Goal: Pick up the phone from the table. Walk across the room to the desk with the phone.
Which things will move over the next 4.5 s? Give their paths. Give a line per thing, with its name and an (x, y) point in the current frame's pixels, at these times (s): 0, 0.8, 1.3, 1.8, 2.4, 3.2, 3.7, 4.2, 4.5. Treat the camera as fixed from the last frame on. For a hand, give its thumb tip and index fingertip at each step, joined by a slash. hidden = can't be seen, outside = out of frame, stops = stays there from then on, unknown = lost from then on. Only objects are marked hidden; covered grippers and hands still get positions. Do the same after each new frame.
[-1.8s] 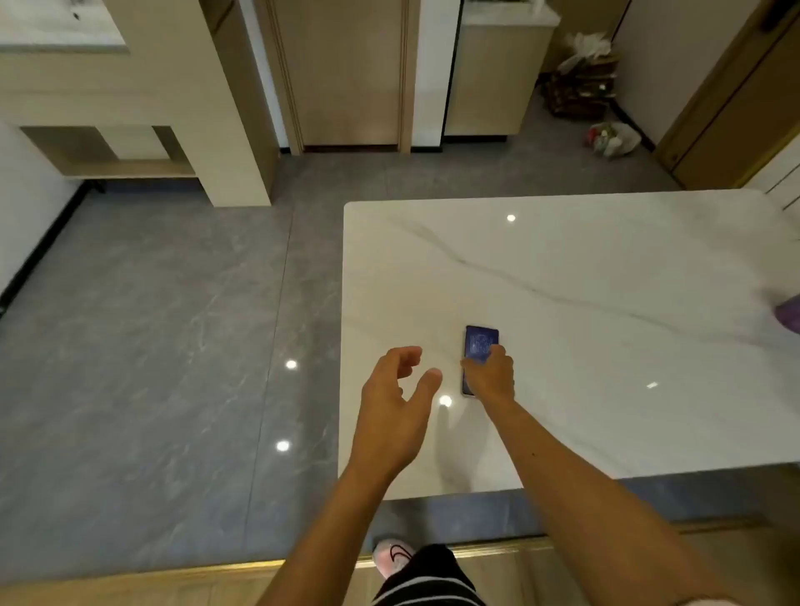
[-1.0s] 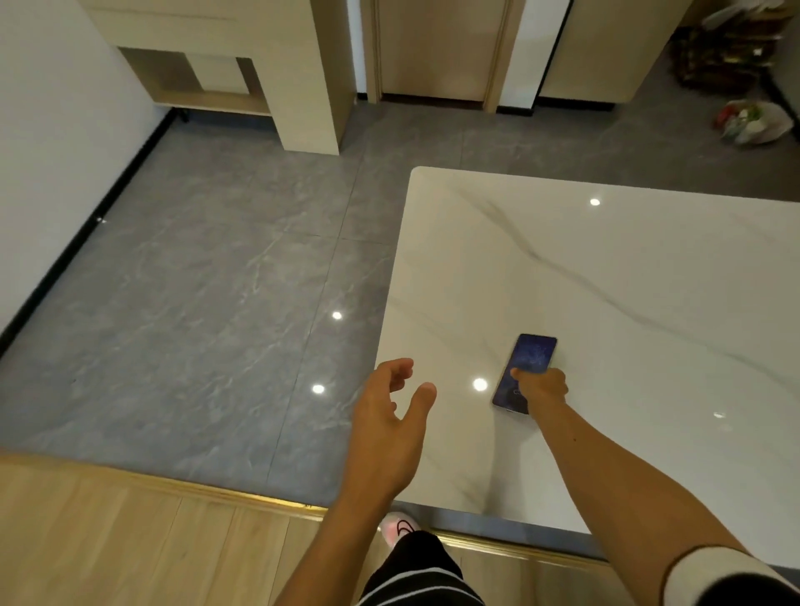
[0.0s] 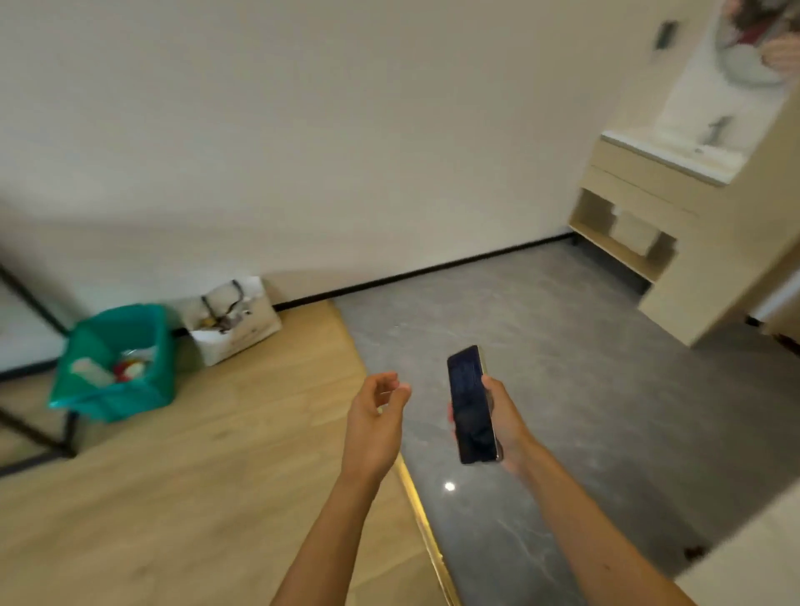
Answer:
smartphone with blue screen: (472, 405) outside outside outside hidden hidden hidden hidden hidden
left hand: (404, 383)/(402, 374) outside outside unknown
right hand: (483, 381)/(455, 404) outside outside outside unknown

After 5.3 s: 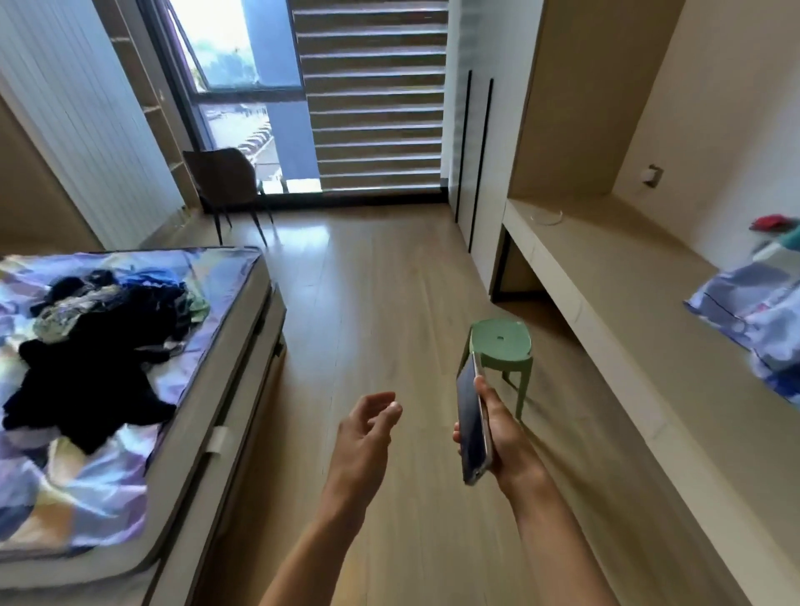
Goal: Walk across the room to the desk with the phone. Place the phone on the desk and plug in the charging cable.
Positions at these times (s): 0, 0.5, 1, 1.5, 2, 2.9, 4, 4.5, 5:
smartphone with blue screen: (472, 419) (443, 275) (463, 210) (475, 176) (505, 159) (561, 179) (567, 203) stops
white charging cable: (550, 220) (550, 220) (550, 220) (550, 220) (550, 220) (550, 220) (550, 220) (567, 220) (562, 215)
left hand: (397, 403)/(401, 393) (394, 248)/(397, 244) (430, 186)/(433, 185) (456, 159)/(458, 161) (506, 148)/(502, 164) (565, 181)/(559, 184) (568, 207)/(565, 203) (550, 199)/(548, 202) (555, 198)/(554, 202)
right hand: (472, 380)/(463, 405) (440, 246)/(440, 274) (463, 191)/(457, 212) (476, 161)/(471, 179) (511, 148)/(503, 166) (566, 176)/(558, 181) (560, 200)/(557, 203) (559, 210)/(563, 211) (551, 202)/(550, 206)

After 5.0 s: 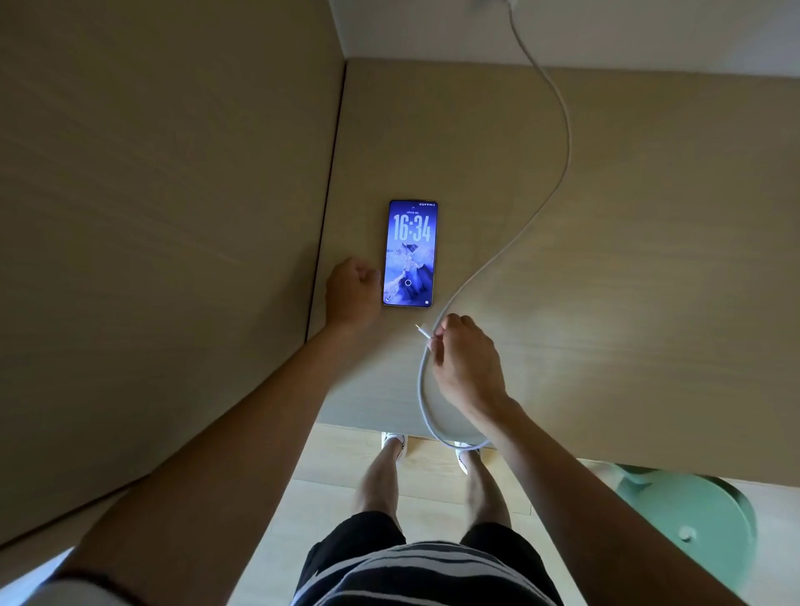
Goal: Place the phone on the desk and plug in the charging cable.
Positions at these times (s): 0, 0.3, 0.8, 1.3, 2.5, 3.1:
left hand: (370, 275)/(370, 276) (423, 253)/(392, 239) (441, 286)/(392, 237) (457, 271)/(400, 240) (454, 273)/(394, 238) (447, 278)/(391, 231)
right hand: (438, 333)/(443, 335) (418, 330)/(423, 337) (415, 324)/(421, 329) (419, 314)/(423, 321) (423, 311)/(430, 318) (426, 314)/(431, 316)

